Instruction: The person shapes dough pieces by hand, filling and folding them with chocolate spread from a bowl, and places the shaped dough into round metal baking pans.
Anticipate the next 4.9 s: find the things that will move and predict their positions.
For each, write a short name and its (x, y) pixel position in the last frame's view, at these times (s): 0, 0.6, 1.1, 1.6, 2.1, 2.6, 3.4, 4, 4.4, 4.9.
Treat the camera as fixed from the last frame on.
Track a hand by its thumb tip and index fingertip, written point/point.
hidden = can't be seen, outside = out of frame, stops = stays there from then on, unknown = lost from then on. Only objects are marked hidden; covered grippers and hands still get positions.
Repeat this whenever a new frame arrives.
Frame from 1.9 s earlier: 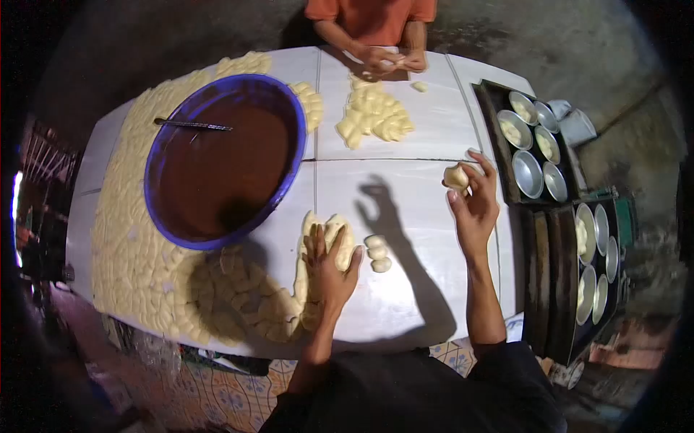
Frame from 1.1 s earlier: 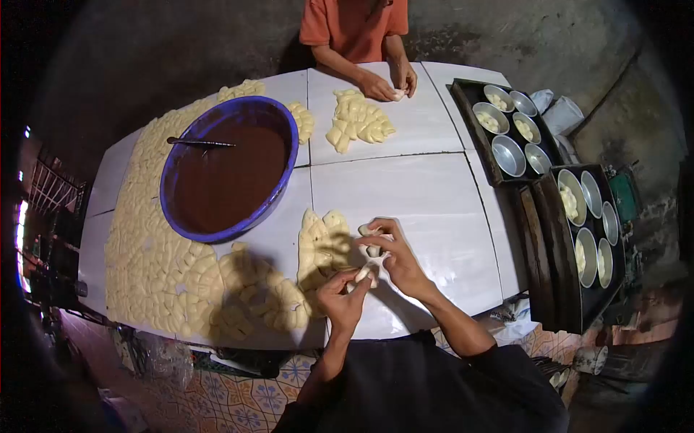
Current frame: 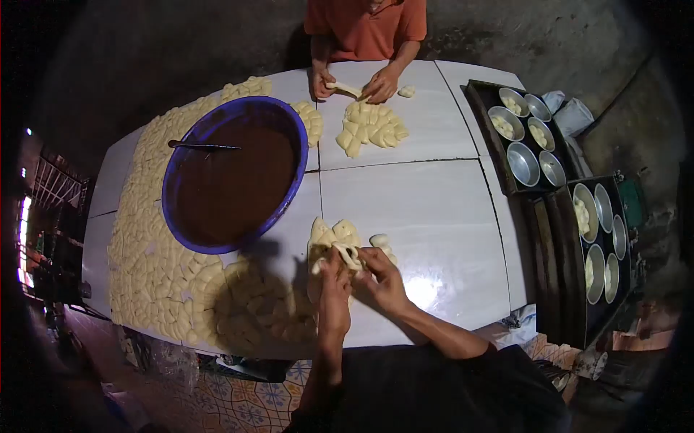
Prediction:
pale dough piece: (347, 257) (385, 297) (400, 223) (393, 238) stops
pale dough piece: hidden hidden (345, 226) (343, 230) (396, 281) (381, 295) (275, 192) (358, 277) (390, 305) (401, 254)
left hand: (313, 259)/(338, 247) (385, 295)/(376, 284) (352, 267)/(345, 252) (381, 268)/(363, 245) (356, 262)/(381, 254) (378, 294)/(377, 283) (271, 176)/(273, 185) (359, 284)/(359, 271) (385, 292)/(385, 289) (359, 283)/(350, 265)
right hand: (355, 270)/(353, 251) (385, 292)/(381, 282) (399, 224)/(398, 212) (340, 229)/(339, 221) (399, 291)/(395, 254) (389, 289)/(383, 277) (351, 261)/(361, 216) (376, 293)/(368, 284) (394, 301)/(389, 290) (408, 262)/(404, 242)

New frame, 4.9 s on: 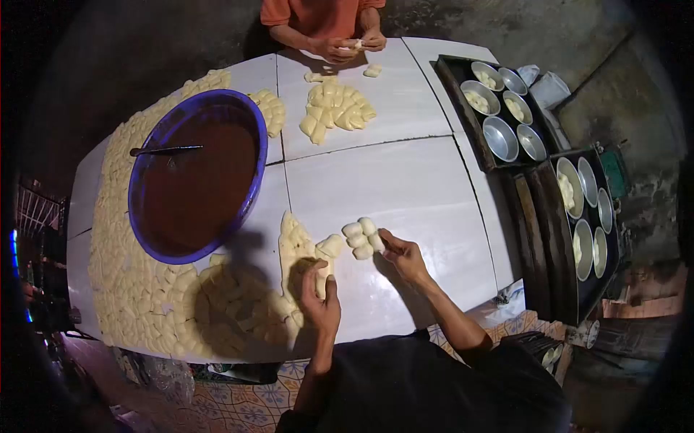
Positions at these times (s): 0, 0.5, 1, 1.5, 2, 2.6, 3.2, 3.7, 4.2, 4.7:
pale dough piece: (331, 246) (344, 223) (343, 277) (354, 293) (221, 188) (314, 259) (355, 294) (350, 231) hidden hidden
cluster of filled dough balls: (362, 239) (362, 239) (362, 239) (362, 239) (362, 239) (362, 239) (362, 239) (362, 239) (357, 239) (413, 251)
left hand: (334, 279)/(323, 261) (350, 273)/(323, 246) (341, 276)/(331, 249) (346, 292)/(346, 286) (191, 173)/(214, 170) (302, 257)/(302, 242) (352, 290)/(345, 282) (324, 266)/(321, 255) (341, 252)/(337, 235) (355, 291)/(334, 272)
right hand: (385, 250)/(379, 229) (357, 196)/(351, 198) (371, 300)/(385, 252) (358, 274)/(342, 267) (342, 273)/(330, 205) (329, 259)/(322, 249) (360, 291)/(353, 285) (344, 267)/(339, 240) (350, 238)/(353, 228) (342, 248)/(345, 229)

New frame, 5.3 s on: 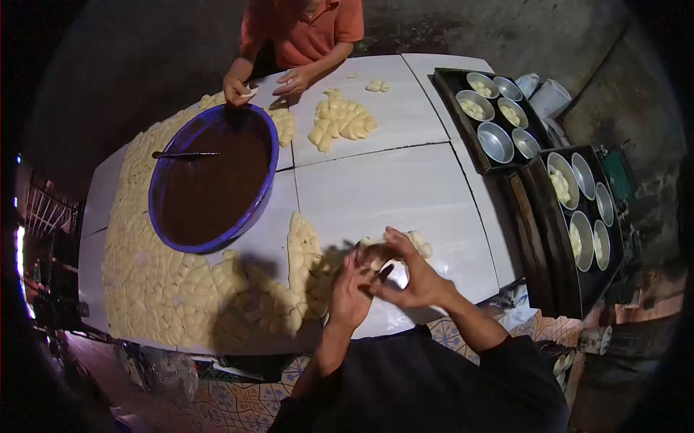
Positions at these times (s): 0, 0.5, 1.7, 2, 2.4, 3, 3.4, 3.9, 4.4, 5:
pale dough piece: (371, 255) (355, 266) (335, 235) (357, 263) (360, 279) hidden hidden hidden hidden hidden
pale dough piece: hidden hidden hidden hidden (327, 260) (326, 264) (341, 269) (368, 279) (353, 274) (253, 179)
left hand: (345, 260)/(365, 247) (347, 266)/(348, 263) (309, 232)/(319, 228) (351, 266)/(349, 258) (363, 278)/(349, 265) (354, 301)/(342, 283) (343, 274)/(333, 252) (350, 281)/(347, 250) (319, 268)/(339, 256) (251, 166)/(260, 191)
right hand: (379, 278)/(383, 236) (356, 263)/(348, 244) (339, 247)/(339, 228) (366, 262)/(365, 248) (363, 267)/(361, 244) (337, 266)/(325, 255) (379, 256)/(368, 220) (370, 279)/(359, 258) (338, 296)/(325, 257) (348, 238)/(341, 205)

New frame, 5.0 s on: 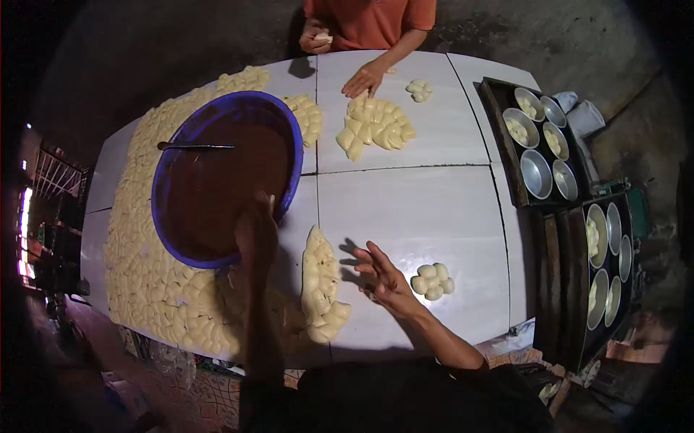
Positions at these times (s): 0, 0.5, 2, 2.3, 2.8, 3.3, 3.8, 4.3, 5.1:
pale dough piece: (269, 202) (368, 300) (379, 292) stops
pale dough piece: (339, 312) hidden (399, 328) (405, 318) stops
pale dough piece: hidden hidden (342, 336) (342, 336) (374, 353) (380, 334) (307, 246) (314, 251) (383, 331)
left hand: (268, 188)/(277, 211) (370, 316)/(367, 295) (346, 330)/(337, 322) (343, 337)/(336, 329) (326, 336)/(326, 324) (374, 328)/(370, 319) (232, 249)/(288, 226) (272, 230)/(302, 227) (380, 327)/(378, 322)
right hand: (376, 286)/(370, 239) (381, 318)/(372, 309) (389, 342)/(393, 328) (424, 325)/(426, 308) (373, 357)/(377, 345) (387, 316)/(374, 304) (360, 348)/(368, 256) (355, 283)/(360, 242) (385, 334)/(381, 323)

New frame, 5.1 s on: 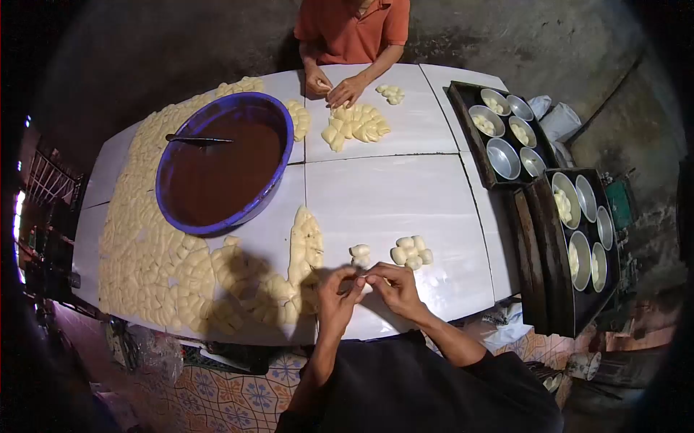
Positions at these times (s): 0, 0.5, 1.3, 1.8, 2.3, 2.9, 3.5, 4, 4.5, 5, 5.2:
pale dough piece: (387, 285) (387, 285) (361, 282) (238, 157) (327, 242) (367, 282) (372, 254) hidden hidden hidden hidden
pale dough piece: (364, 281) (357, 239) stops
pale dough piece: hidden hidden hidden hidden hidden (304, 216) (304, 216) (301, 217) (368, 245) (336, 210) (253, 154)
left hand: (361, 276)/(359, 273) (337, 257)/(331, 248) (356, 281)/(355, 274) (234, 146)/(237, 143) (287, 221)/(313, 221) (364, 275)/(364, 281) (328, 251)/(319, 229) (346, 248)/(321, 230) (364, 245)/(363, 234) (261, 216)/(321, 195) (258, 137)/(258, 161)
right hand: (366, 283)/(361, 272) (366, 245)/(352, 232) (353, 276)/(337, 260) (337, 270)/(335, 213) (340, 244)/(331, 241) (367, 285)/(364, 277) (380, 259)/(380, 239) (300, 217)/(296, 206) (364, 238)/(361, 227) (368, 250)/(351, 213) (353, 243)/(350, 210)

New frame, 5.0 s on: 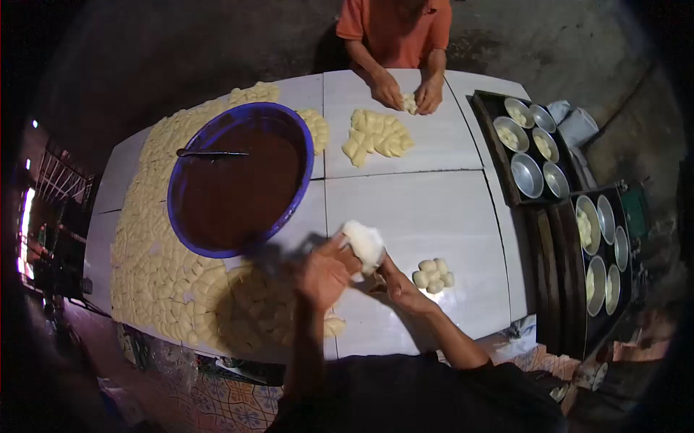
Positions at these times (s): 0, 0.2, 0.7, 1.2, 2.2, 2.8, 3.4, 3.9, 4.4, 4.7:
pale dough piece: (363, 246) (271, 177) (349, 268) (389, 305) (396, 261) stops
pale dough piece: (334, 252) (334, 252) (334, 252) (334, 252) (333, 245) (445, 247) (385, 281) hidden hidden hidden
pale dough piece: hidden hidden hidden (345, 284) hidden (350, 285) (286, 268) (374, 300) (276, 190) (279, 200)
left hand: (284, 256)/(347, 229) (276, 160)/(276, 183) (321, 254)/(333, 250) (386, 300)/(388, 297) (373, 287)/(350, 266) (360, 271)/(360, 262) (299, 257)/(283, 233) (370, 298)/(364, 290) (261, 172)/(272, 173) (277, 178)/(283, 200)
right hand: (395, 288)/(376, 242) (379, 277)/(374, 237) (367, 269)/(361, 261) (392, 306)/(387, 298) (341, 248)/(340, 233) (436, 266)/(449, 231) (387, 291)/(384, 270) (380, 285)/(376, 265) (355, 292)/(354, 228) (355, 266)/(364, 223)

